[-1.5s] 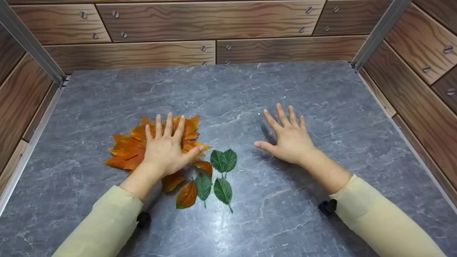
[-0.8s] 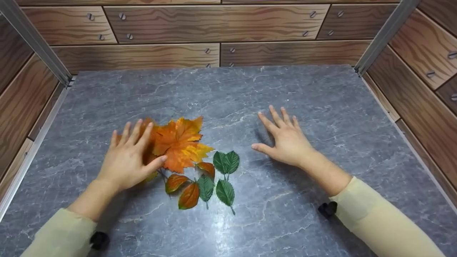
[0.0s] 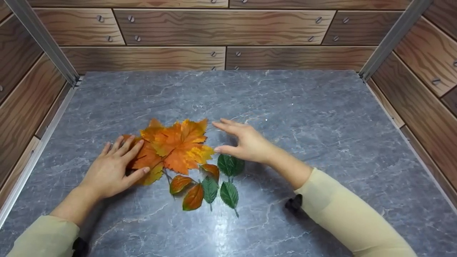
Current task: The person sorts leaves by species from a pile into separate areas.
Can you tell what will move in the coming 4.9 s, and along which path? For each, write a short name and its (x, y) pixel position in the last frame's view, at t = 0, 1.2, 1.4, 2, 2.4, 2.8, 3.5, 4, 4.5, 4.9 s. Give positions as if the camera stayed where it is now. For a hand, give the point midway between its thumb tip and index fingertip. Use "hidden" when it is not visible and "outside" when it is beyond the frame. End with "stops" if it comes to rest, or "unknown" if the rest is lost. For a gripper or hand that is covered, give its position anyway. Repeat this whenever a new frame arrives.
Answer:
large orange maple leaf: (185, 146) (183, 146) (182, 146) (182, 145) (185, 143) (188, 136) (209, 98) (257, 91) (284, 101) (289, 104)
right hand: (221, 139) (204, 145) (202, 144) (199, 146) (201, 144) (203, 136) (235, 93) (285, 82) (306, 96) (310, 103)

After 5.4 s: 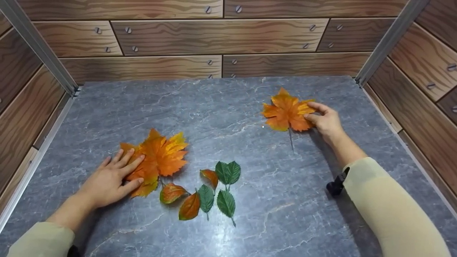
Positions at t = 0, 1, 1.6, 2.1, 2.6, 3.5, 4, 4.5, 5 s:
right hand: (310, 114) (310, 114) (312, 117) (293, 133) unknown

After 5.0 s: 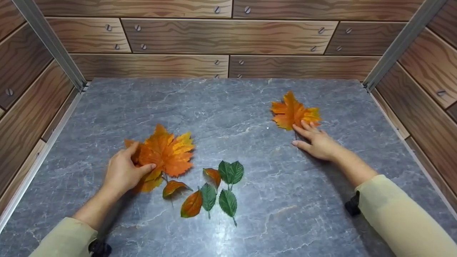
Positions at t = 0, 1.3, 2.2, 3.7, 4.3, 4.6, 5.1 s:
large orange maple leaf: (166, 152) (167, 150) (172, 142) (176, 134) (167, 112) (171, 117) (171, 133)
large orange maple leaf: (147, 176) (147, 176) (149, 157) (151, 166) (145, 151) (147, 154) (148, 158)
small orange oval leaf: (174, 188) (168, 189) (165, 180) (170, 169) (163, 152) (168, 155) (145, 195)
left hand: (155, 156) (161, 151) (169, 144) (171, 140) (159, 122) (164, 128) (170, 139)

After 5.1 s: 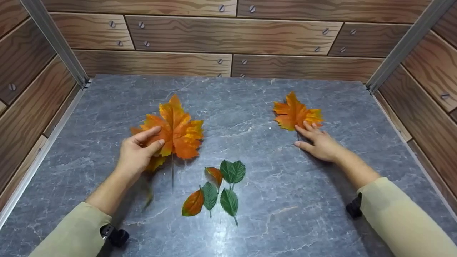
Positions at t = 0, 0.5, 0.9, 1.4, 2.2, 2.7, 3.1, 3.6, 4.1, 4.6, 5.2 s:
large orange maple leaf: (174, 131) (180, 132) (181, 141) (183, 143) (182, 128) (190, 118) (213, 98) (244, 95) (249, 98) (249, 109) (248, 111)
large orange maple leaf: (154, 156) (154, 154) (146, 147) (158, 158) stops
left hand: (172, 137) (177, 139) (179, 145) (181, 147) (177, 136) (184, 127) (207, 107) (241, 101) (248, 104) (247, 110) (246, 114)

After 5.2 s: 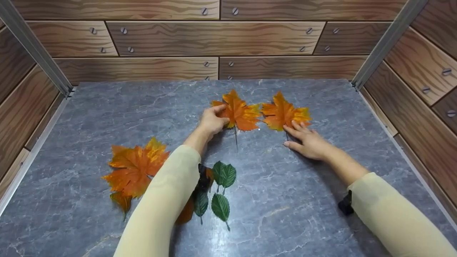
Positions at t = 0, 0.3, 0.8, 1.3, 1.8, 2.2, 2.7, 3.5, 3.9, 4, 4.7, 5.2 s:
left hand: (235, 116) (237, 116) (233, 116) (235, 116) (231, 117) (225, 115) (200, 104) (142, 138) (127, 152) (125, 156) (125, 160) (132, 158)

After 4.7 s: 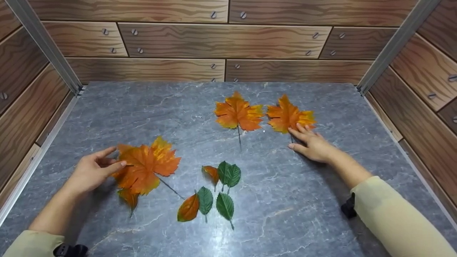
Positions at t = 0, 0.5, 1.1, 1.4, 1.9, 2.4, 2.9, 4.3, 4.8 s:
large orange maple leaf: (147, 166) (149, 166) (158, 156) (160, 151) (161, 150) (162, 139) (165, 125) (187, 91) (189, 102)
left hand: (133, 158) (139, 156) (154, 150) (157, 147) (162, 148) (165, 144) (168, 132) (186, 98) (190, 106)

